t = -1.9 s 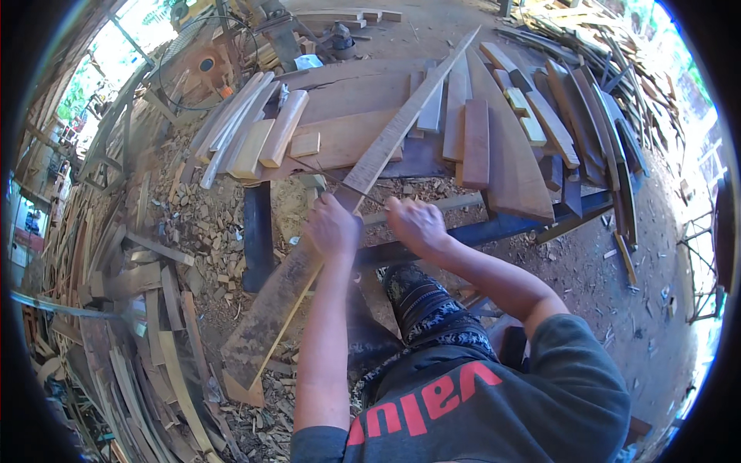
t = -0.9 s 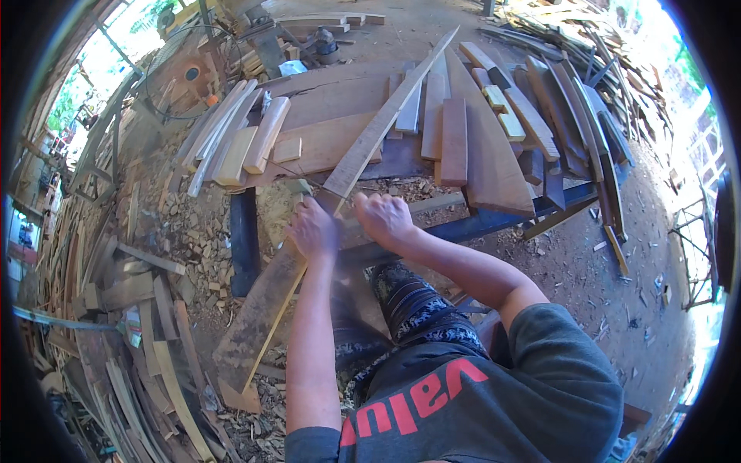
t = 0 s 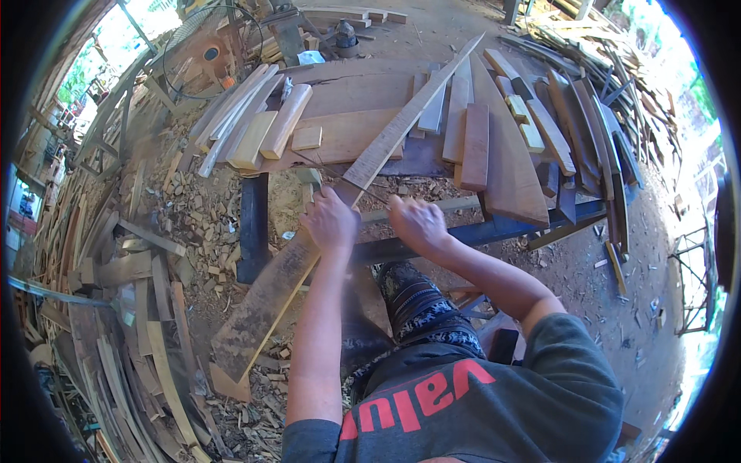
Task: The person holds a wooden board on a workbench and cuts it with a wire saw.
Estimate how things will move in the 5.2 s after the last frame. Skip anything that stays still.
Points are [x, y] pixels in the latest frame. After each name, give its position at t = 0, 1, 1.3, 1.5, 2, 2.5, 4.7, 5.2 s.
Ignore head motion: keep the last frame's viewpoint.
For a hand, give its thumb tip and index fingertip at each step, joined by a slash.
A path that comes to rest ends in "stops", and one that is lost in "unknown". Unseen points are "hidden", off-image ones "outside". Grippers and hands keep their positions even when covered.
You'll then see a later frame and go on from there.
long tapered wooden board: [347, 191] [356, 186] [356, 187] [360, 182] [362, 182] [363, 181] [340, 191] [340, 191]
thin-bladed hand saw: [347, 182] [347, 177] [369, 191] [344, 173] [339, 169] [355, 169] [353, 167] [347, 175]
left hand: [348, 208]/[327, 193] [349, 204]/[332, 194] [349, 206]/[329, 195] [350, 203]/[331, 192] [350, 201]/[332, 192] [372, 204]/[333, 179] unknown
right hand: [397, 215]/[401, 211] [387, 202]/[394, 201] [412, 222]/[421, 221] [386, 201]/[397, 199] [387, 200]/[399, 199] [399, 207]/[409, 206] [394, 205]/[401, 205] [389, 211]/[399, 212]

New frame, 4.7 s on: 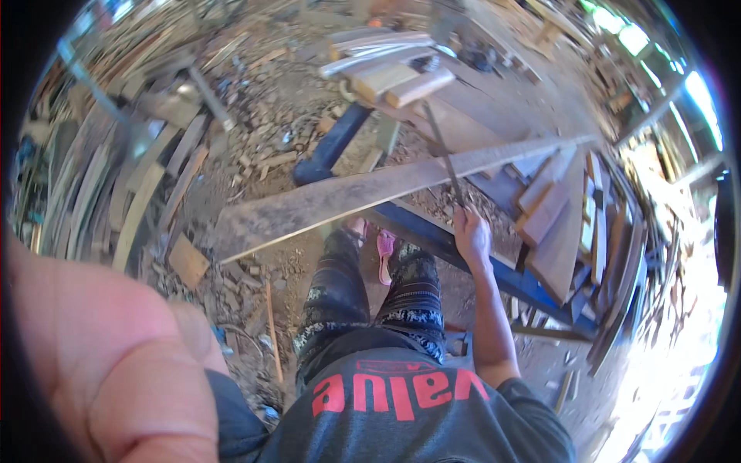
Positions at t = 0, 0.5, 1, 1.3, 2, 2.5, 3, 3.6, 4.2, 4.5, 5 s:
long tapered wooden board: [408, 178] [408, 178] [408, 178] [408, 178] [417, 173] [415, 173] [413, 172] [416, 172] [416, 173] [421, 175] [424, 174]
thin-bladed hand saw: [447, 160] [440, 161] [437, 158] [437, 161] [437, 170] [441, 182] [443, 184] [442, 178] [432, 156] [446, 187] [445, 182]
right hand: [458, 211]/[461, 215] [452, 212]/[457, 219] [451, 212]/[455, 217] [450, 211]/[456, 211] [455, 226]/[459, 224] [459, 237]/[463, 235] [464, 235]/[467, 232] [462, 238]/[466, 235] [447, 203]/[450, 200] [466, 241]/[469, 238] [463, 237]/[466, 236]

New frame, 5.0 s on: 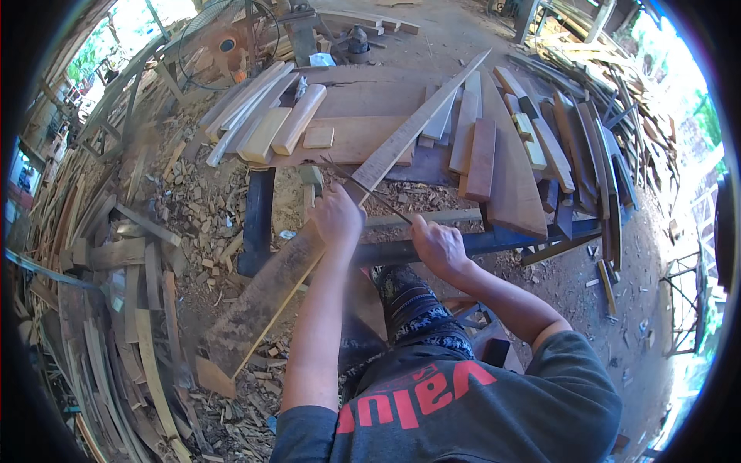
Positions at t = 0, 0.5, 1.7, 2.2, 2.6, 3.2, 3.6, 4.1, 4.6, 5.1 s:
thin-bladed hand saw: [370, 192] [374, 191] [349, 175] [345, 172] stops
right hand: [417, 231]/[419, 228] [420, 231]/[424, 229] [388, 205]/[394, 204] [389, 205]/[393, 203] [390, 204]/[397, 204] [386, 203]/[391, 202] stops

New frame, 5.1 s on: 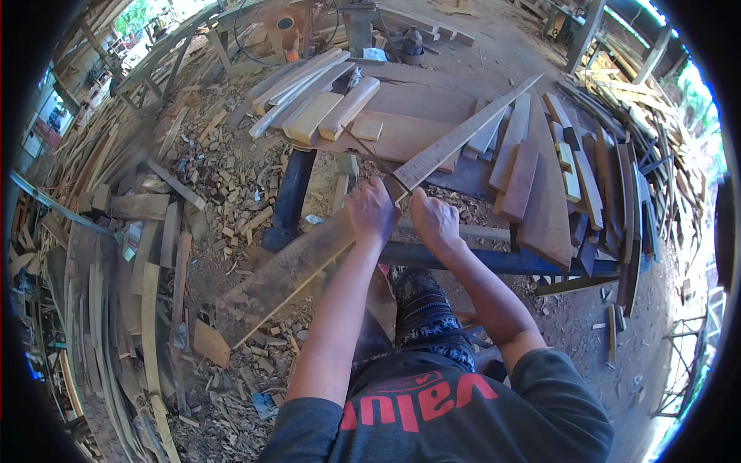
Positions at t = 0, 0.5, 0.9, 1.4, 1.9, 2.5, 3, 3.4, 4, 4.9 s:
right hand: [418, 204]/[422, 207] [417, 208]/[420, 208] [419, 212]/[422, 211] [418, 213]/[420, 211] [412, 205]/[414, 204] [418, 217]/[422, 215] [421, 216]/[425, 214] [416, 210]/[420, 208] [424, 221]/[427, 220] [417, 208]/[419, 205]

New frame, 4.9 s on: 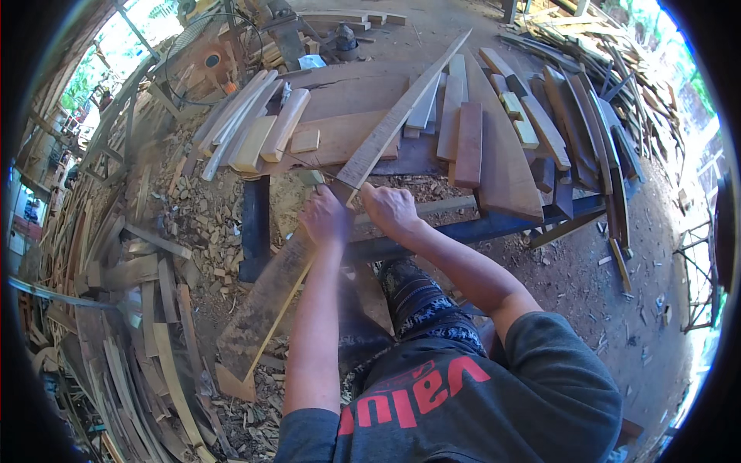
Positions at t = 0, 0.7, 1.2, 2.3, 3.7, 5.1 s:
thin-bladed hand saw: [328, 174] [356, 193] [355, 190] [363, 169] [327, 167] [363, 161]
left hand: [343, 206]/[324, 195] [339, 206]/[320, 198] [338, 204]/[316, 196] [342, 209]/[327, 185] [336, 192]/[326, 186] [339, 192]/[330, 186]
right hand: [373, 201]/[374, 198] [401, 220]/[404, 218] [404, 214]/[409, 213] [403, 220]/[413, 221] [377, 191]/[388, 192] [410, 196]/[425, 202]

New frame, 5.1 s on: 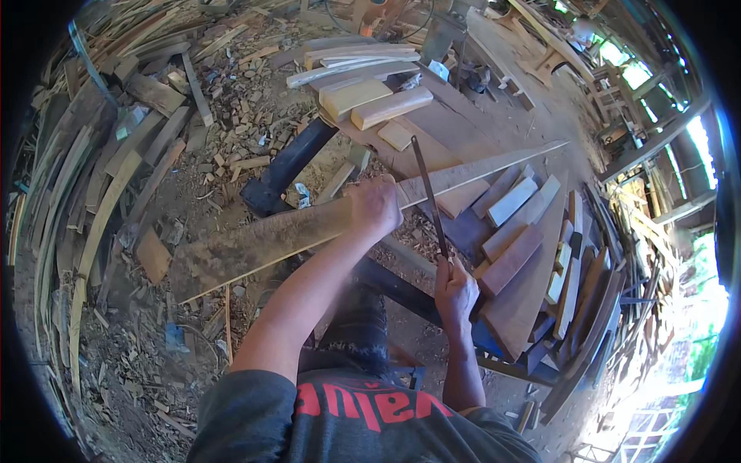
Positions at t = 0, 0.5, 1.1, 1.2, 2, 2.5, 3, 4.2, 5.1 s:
thin-bladed hand saw: [431, 199] [412, 192] [407, 185] [414, 204] [404, 175] [404, 177] [400, 173] [410, 199] [402, 180]
right hand: [439, 260]/[445, 273] [424, 246]/[430, 259] [428, 238]/[435, 251] [434, 256]/[441, 266] [424, 229]/[432, 239] [424, 230]/[432, 241] [421, 223]/[427, 233] [429, 252]/[437, 261] [423, 228]/[431, 240]

